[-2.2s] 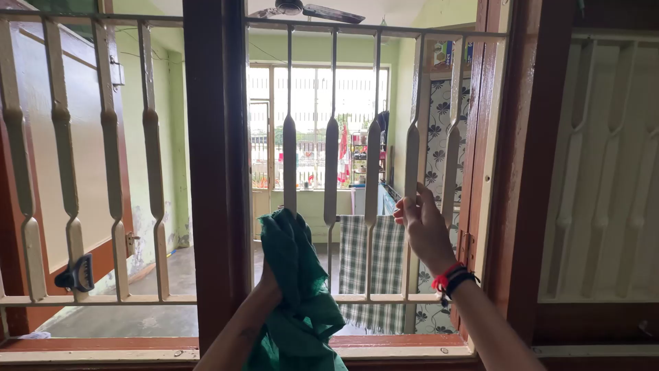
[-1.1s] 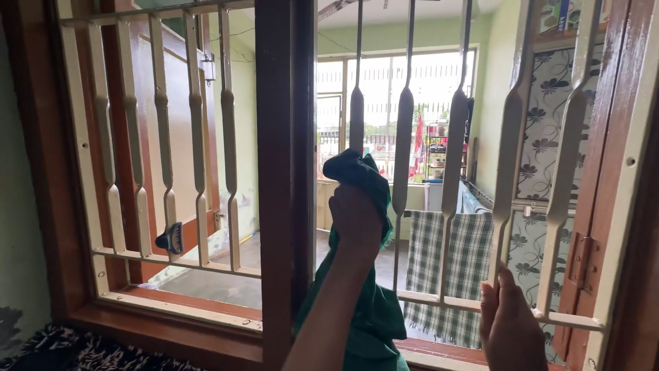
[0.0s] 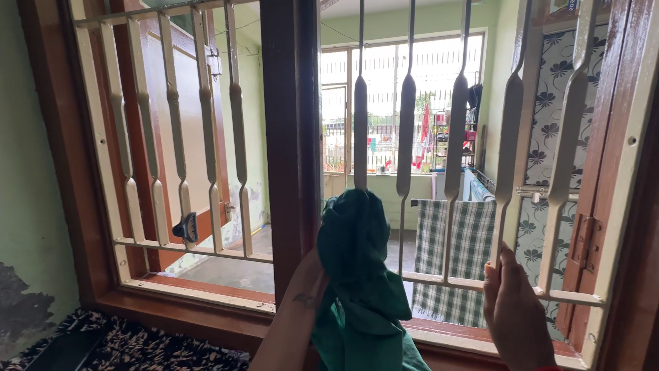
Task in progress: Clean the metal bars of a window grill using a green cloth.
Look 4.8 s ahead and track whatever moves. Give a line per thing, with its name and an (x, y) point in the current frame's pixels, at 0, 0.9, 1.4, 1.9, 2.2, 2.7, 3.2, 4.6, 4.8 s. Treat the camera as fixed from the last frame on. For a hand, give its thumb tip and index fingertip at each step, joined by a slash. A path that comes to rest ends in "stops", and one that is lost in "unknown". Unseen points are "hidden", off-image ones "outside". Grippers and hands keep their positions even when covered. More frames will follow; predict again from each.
green cloth: (360, 280) (375, 291) (378, 294) (367, 289) (368, 297) (387, 285) (382, 305) (397, 257) (398, 243)
left hand: (355, 201)/(367, 213) (364, 212)/(357, 219) (384, 283)/(380, 267) (385, 280)/(388, 281) (385, 269)/(388, 271) (390, 219)/(393, 230) (392, 266)/(393, 274) (392, 205)/(398, 205) (398, 183)/(393, 172)
right hand: (489, 271)/(503, 247) (492, 268)/(502, 244) (491, 271)/(503, 243) (489, 271)/(502, 242) (490, 272)/(502, 239) (489, 273)/(501, 243) (492, 274)/(504, 243) (480, 280)/(489, 251) (477, 278)/(488, 249)

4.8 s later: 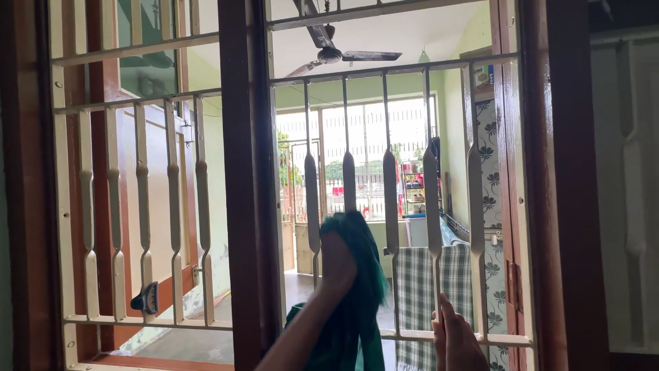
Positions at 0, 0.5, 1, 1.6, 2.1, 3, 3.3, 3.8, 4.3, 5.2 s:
green cloth: (358, 294) (350, 228) (367, 232) (366, 272) (385, 191) (379, 236) (378, 138) (388, 175) (379, 223) (392, 298)
left hand: (355, 236)/(351, 225) (353, 113)/(351, 116) (360, 126)/(350, 113) (363, 216)/(358, 208) (406, 149)/(388, 132) (414, 157)/(400, 149) (402, 84)/(409, 83) (405, 128)/(402, 125) (375, 156)/(387, 133) (399, 231)/(414, 241)
right hand: (436, 325)/(442, 294) (434, 314)/(441, 288) (437, 323)/(443, 297) (437, 318)/(443, 295) (420, 238)/(422, 239) (428, 231)/(428, 232) (429, 237)/(428, 239) (434, 235)/(433, 243) (436, 237)/(433, 241) (440, 235)/(432, 244)

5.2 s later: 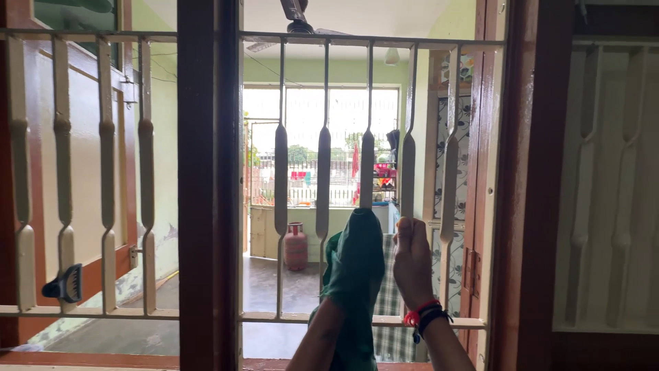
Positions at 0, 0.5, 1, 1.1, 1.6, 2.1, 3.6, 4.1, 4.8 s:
green cloth: (355, 283) (348, 308) (353, 315) (349, 313) (396, 255) (384, 161) (385, 208) (385, 256) (386, 308)
left hand: (366, 216)/(379, 226) (373, 263)/(368, 268) (374, 287)/(374, 278) (379, 297)/(377, 286) (418, 188)/(398, 157) (392, 88)/(386, 96) (388, 127)/(389, 120) (384, 199)/(381, 176) (392, 258)/(389, 239)
right hand: (406, 221)/(396, 230) (406, 221)/(396, 227) (407, 228)/(398, 229) (400, 239)/(400, 233) (413, 332)/(421, 309) (410, 174)/(418, 164) (419, 145)/(424, 143) (418, 145)/(422, 152) (423, 156)/(423, 153)

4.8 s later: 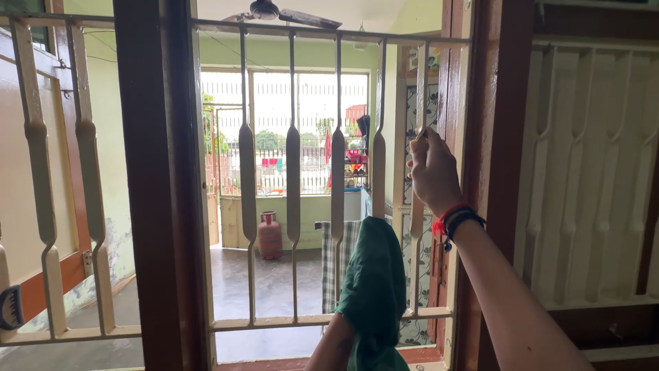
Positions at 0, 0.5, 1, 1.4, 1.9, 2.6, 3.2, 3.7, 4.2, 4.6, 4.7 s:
green cloth: (373, 294) (375, 317) (372, 339) (371, 354) (371, 360) (384, 354) (394, 313) (391, 342) (393, 325) (404, 290) (401, 287)
left hand: (379, 246)/(374, 227) (399, 258)/(397, 282) (400, 323)/(393, 295) (392, 332)/(384, 320) (384, 300)/(382, 298) (440, 329)/(438, 308) (425, 259)/(421, 246) (425, 305)/(418, 286) (428, 301)/(428, 284) (395, 237)/(403, 241) (391, 239)/(400, 231)
right hand: (413, 144)/(412, 140) (417, 179)/(426, 157) (419, 187)/(425, 162) (410, 297)/(415, 288) (419, 305)/(425, 289) (415, 333)/(441, 299) (418, 344)/(441, 303) (417, 334)/(442, 299) (418, 342)/(440, 301) (414, 325)/(426, 305) (414, 311)/(426, 290)

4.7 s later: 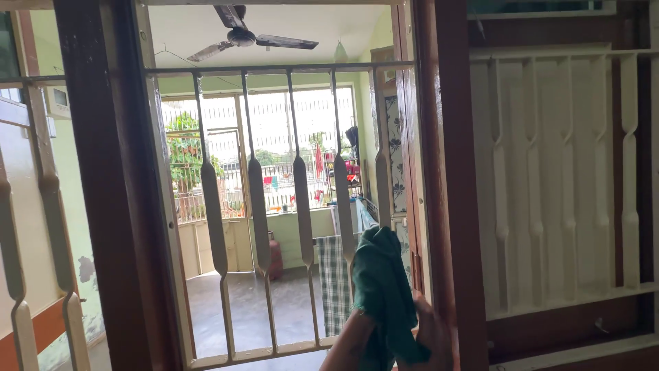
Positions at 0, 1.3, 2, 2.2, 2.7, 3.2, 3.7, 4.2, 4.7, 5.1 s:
green cloth: (386, 297) (375, 181) (386, 244) (398, 323) outside outside outside outside outside outside
left hand: (372, 248)/(380, 239) (385, 102)/(379, 95) (398, 187)/(391, 174) (395, 292)/(388, 283) outside/(400, 356) outside outside (353, 331)/(332, 294) stops
right hand: (404, 319)/(414, 296) (381, 173)/(389, 162) (400, 244)/(399, 242) (446, 333)/(439, 301) (592, 366)/(581, 337) outside/(467, 367) (440, 314)/(441, 295) (429, 317)/(420, 299) (433, 319)/(421, 291) (446, 334)/(421, 301)

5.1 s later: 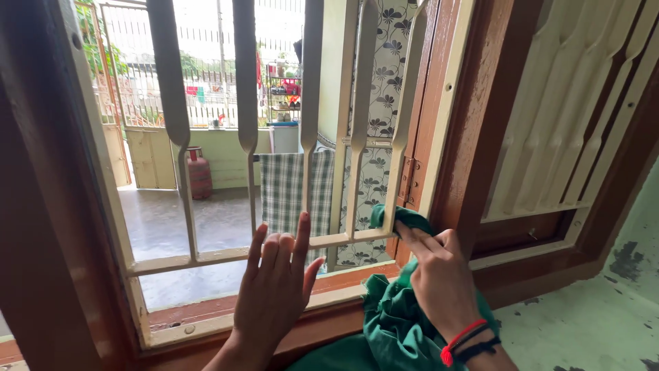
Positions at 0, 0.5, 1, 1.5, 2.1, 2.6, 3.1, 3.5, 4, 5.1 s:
green cloth: (399, 319) (398, 329) (396, 333) (397, 339) (393, 357) (406, 338) (378, 365) (380, 359) (378, 342) outside
left hand: (318, 260)/(300, 214) (318, 260)/(301, 214) (316, 259)/(303, 214) (310, 259)/(302, 211) (309, 256)/(305, 211) (291, 292)/(297, 239) (298, 294)/(289, 235) (292, 293)/(292, 238) (296, 298)/(293, 243) (249, 304)/(223, 251)
right hand: (422, 256)/(400, 223) (428, 257)/(407, 223) (426, 260)/(403, 221) (429, 251)/(409, 214) (402, 244)/(404, 221) (412, 223)/(430, 213) (375, 242)/(357, 215) (370, 234)/(355, 219) (375, 243)/(356, 218) (367, 236)/(355, 195)

